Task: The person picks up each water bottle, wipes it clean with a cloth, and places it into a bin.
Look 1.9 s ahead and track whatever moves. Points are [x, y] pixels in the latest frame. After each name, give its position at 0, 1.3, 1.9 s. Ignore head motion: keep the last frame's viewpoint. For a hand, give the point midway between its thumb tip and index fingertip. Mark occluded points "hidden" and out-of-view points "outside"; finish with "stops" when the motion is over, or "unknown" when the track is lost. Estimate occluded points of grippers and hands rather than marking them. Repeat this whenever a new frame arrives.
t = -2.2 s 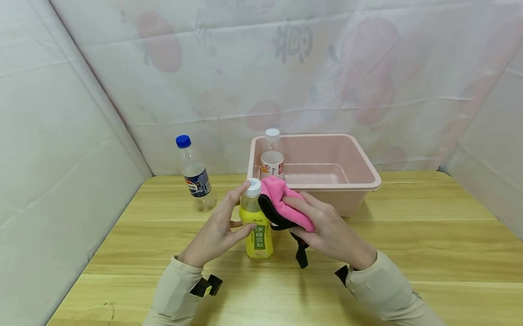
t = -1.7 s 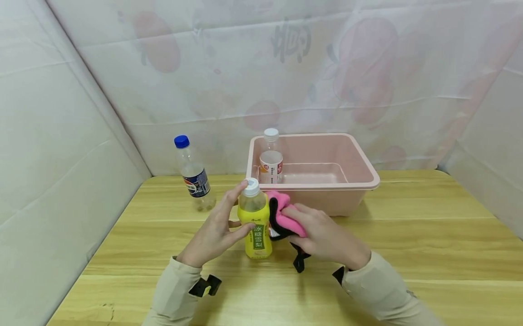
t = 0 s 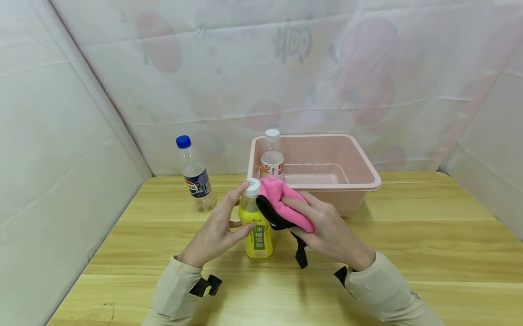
pink cloth with black trim: [282, 206] [283, 236] hidden
right hand: [292, 216] [295, 244] unknown

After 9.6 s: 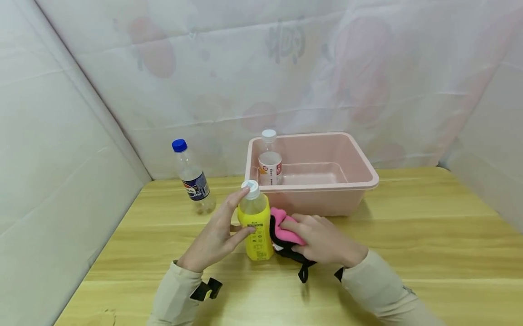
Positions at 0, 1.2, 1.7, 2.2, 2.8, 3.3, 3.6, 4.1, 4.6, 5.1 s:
pink cloth with black trim: [284, 233] [283, 241] [283, 240] [280, 206] [283, 212] [283, 241] [284, 228] [283, 211] [290, 201] [284, 204]
right hand: [295, 240] [297, 252] [298, 249] [290, 216] [291, 223] [297, 253] [294, 233] [294, 217] [301, 207] [293, 212]

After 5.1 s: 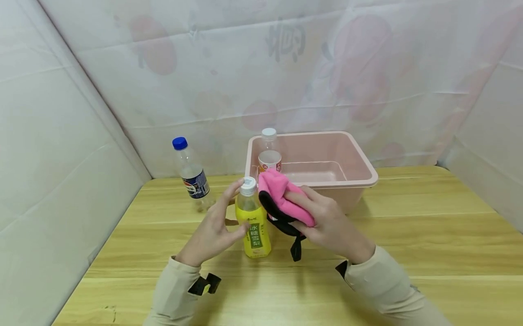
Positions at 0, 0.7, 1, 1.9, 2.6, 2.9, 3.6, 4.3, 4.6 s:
pink cloth with black trim: [284, 202] [280, 241] [281, 234] [280, 209] [282, 239] [282, 234] [280, 206] [281, 239] [282, 235]
right hand: [293, 210] [296, 253] [294, 241] [289, 219] [296, 251] [295, 242] [289, 215] [295, 249] [295, 245]

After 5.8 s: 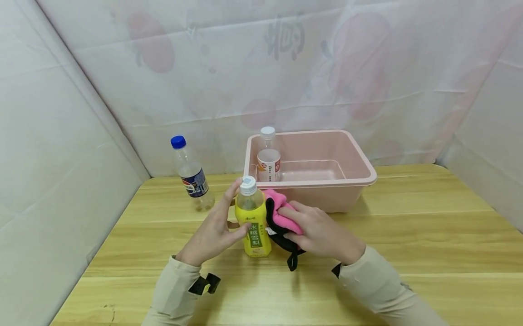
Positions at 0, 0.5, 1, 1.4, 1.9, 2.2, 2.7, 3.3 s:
pink cloth with black trim: [281, 218] [281, 239] [282, 220] [280, 204] [282, 223] [281, 240] [283, 219] hidden
right hand: [288, 227] [295, 251] [291, 228] [290, 215] [290, 232] [294, 251] [292, 228] unknown

